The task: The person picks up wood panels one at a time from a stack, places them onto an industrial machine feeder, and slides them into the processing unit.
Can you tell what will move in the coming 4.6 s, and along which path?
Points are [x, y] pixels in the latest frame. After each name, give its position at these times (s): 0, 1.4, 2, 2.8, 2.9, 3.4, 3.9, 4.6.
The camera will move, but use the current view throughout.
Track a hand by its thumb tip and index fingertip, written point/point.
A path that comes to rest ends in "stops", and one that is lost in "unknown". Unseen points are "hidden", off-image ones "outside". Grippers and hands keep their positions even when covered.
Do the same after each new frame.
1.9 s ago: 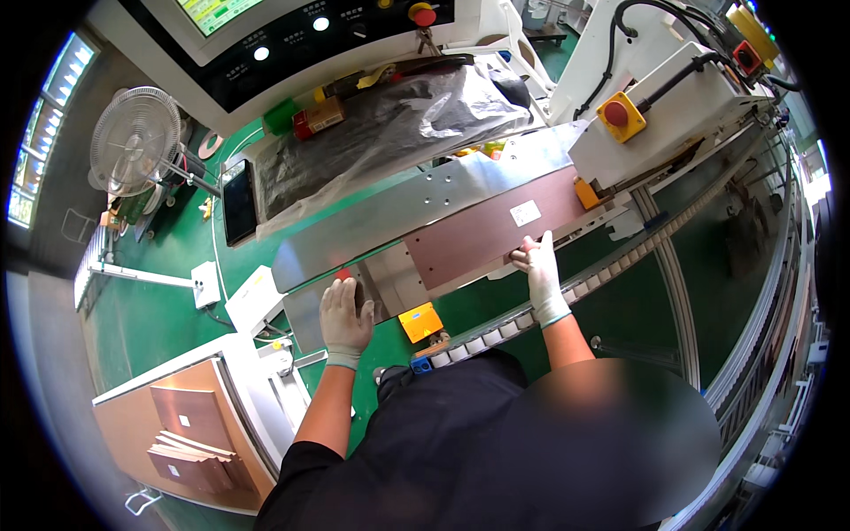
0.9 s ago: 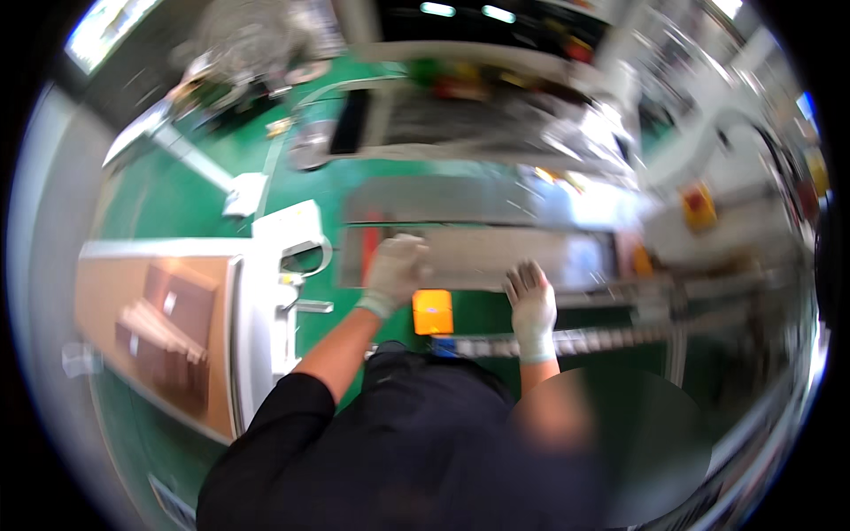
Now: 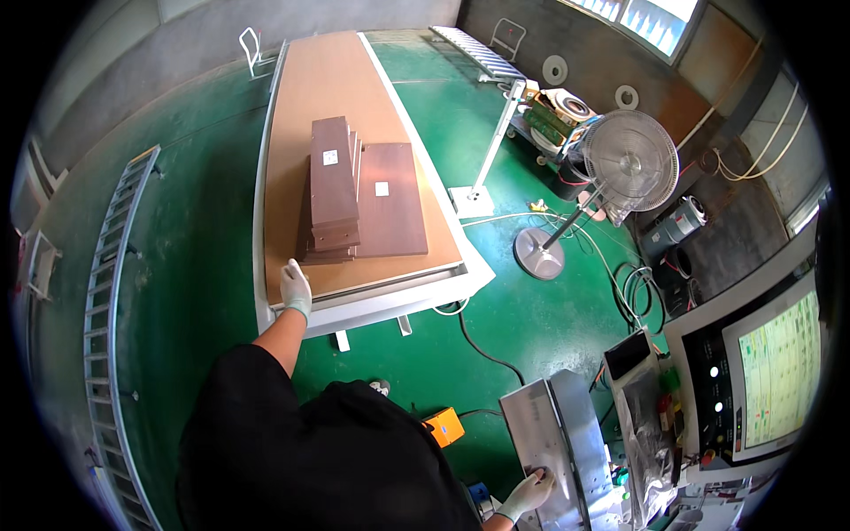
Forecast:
brown wood panel with white label: [332, 170] [411, 279] [503, 431] [561, 479] [564, 486] [563, 488] [569, 518] outside
left hand: [294, 258]/[301, 268] [346, 338]/[365, 334] [424, 356]/[437, 353] [522, 429]/[536, 422] [509, 447]/[528, 441] [530, 407]/[537, 396] [524, 409]/[533, 400] [525, 411]/[533, 402]
right hand: [542, 472]/[550, 470] [510, 404]/[516, 394] [505, 450]/[506, 436] [535, 499]/[524, 483] [539, 506]/[530, 487] [552, 515]/[533, 494] outside outside

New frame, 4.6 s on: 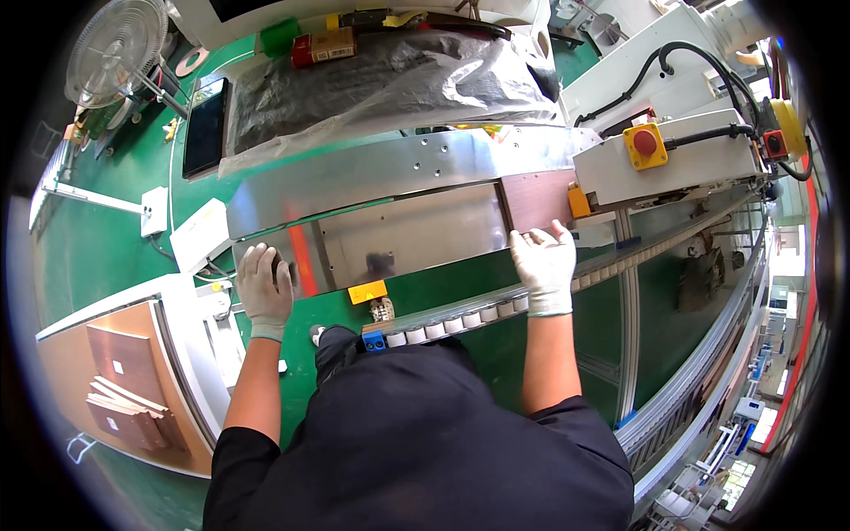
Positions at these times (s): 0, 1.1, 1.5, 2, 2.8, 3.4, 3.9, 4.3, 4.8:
brown wood panel with white label: [118, 426] [118, 426] [118, 426] [117, 428] [122, 440] [120, 433] [122, 431] [122, 432] [135, 451]
left hand: [281, 264]/[271, 251] [237, 328]/[221, 312] [159, 437]/[165, 440] [148, 439]/[155, 431] [159, 443]/[164, 436] [162, 450]/[167, 442] [161, 451]/[168, 443] [162, 448]/[170, 442] [184, 453]/[196, 449]
right hand: [554, 224]/[530, 223] [381, 261]/[367, 241] [369, 255]/[370, 229] [389, 236]/[388, 212] [402, 222]/[406, 197] [443, 388]/[443, 385] [416, 380]/[416, 375] [410, 376]/[410, 371] [418, 373]/[418, 369]

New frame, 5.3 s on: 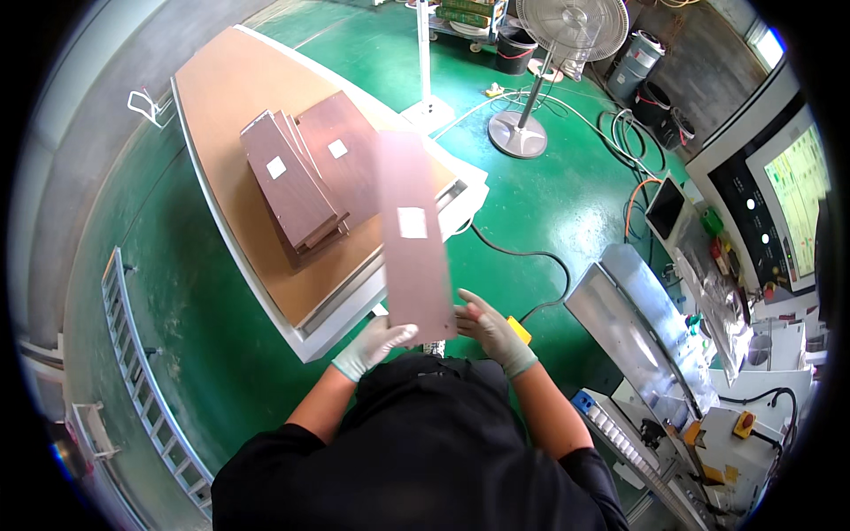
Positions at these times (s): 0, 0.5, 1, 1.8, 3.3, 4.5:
brown wood panel with white label: [413, 236] [520, 274] [584, 324] [644, 361] [689, 419] hidden
left hand: [412, 324]/[419, 322] [453, 352]/[446, 342] [494, 332]/[491, 330] [602, 284]/[579, 292] [588, 309]/[588, 303] [296, 225]/[300, 236]
right hand: [480, 306]/[463, 298] [509, 317]/[495, 308] [557, 346]/[551, 336] [632, 383]/[616, 371] [674, 440]/[672, 424] [636, 344]/[632, 348]

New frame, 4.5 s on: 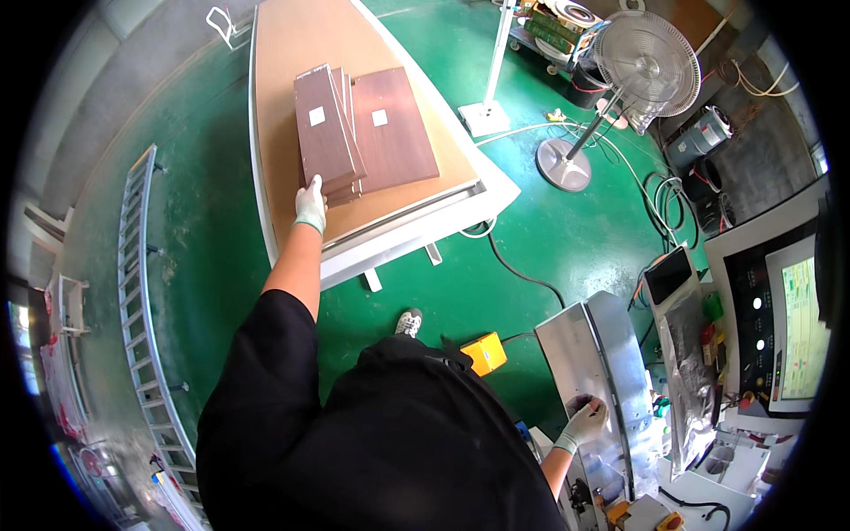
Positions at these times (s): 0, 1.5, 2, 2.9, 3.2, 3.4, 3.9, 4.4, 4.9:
brown wood panel with white label: [323, 129] [538, 300] [574, 409] [604, 432] [616, 466] [616, 475] [626, 497] hidden hidden
left hand: [321, 174]/[322, 185] [461, 335]/[460, 327] [510, 363]/[509, 353] [535, 357]/[559, 344] [536, 358]/[557, 343] [536, 359]/[559, 345] [535, 357]/[558, 343] [537, 359]/[562, 345] [411, 253]/[417, 253]
right hand: [597, 402]/[592, 404] [526, 362]/[524, 346] [550, 409]/[552, 397] [589, 441]/[567, 418] [599, 476]/[579, 451] [601, 494]/[585, 471] [594, 479]/[598, 477] [588, 442]/[596, 439] [566, 393]/[578, 389]

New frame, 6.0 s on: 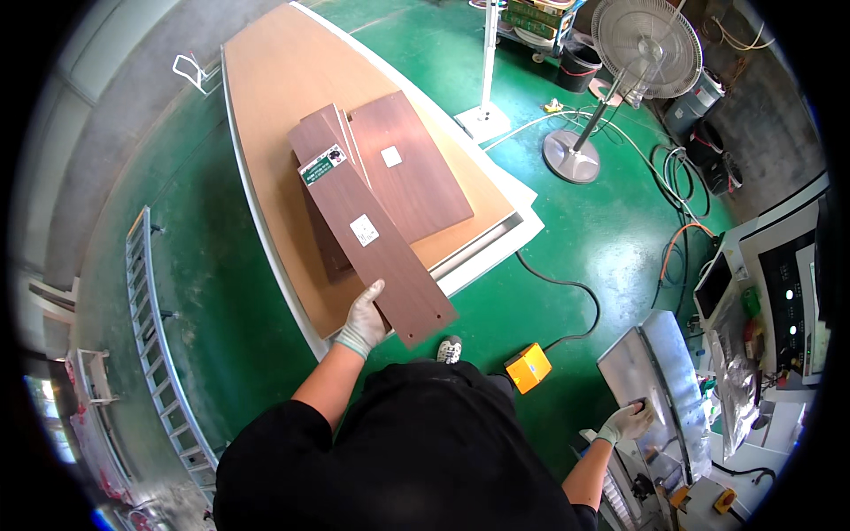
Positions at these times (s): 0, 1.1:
brown wood panel with green sticker: [368, 236] [608, 403]
left hand: [388, 283]/[400, 278] [530, 348]/[535, 337]
right hand: [639, 405]/[648, 399] [610, 416]/[607, 401]

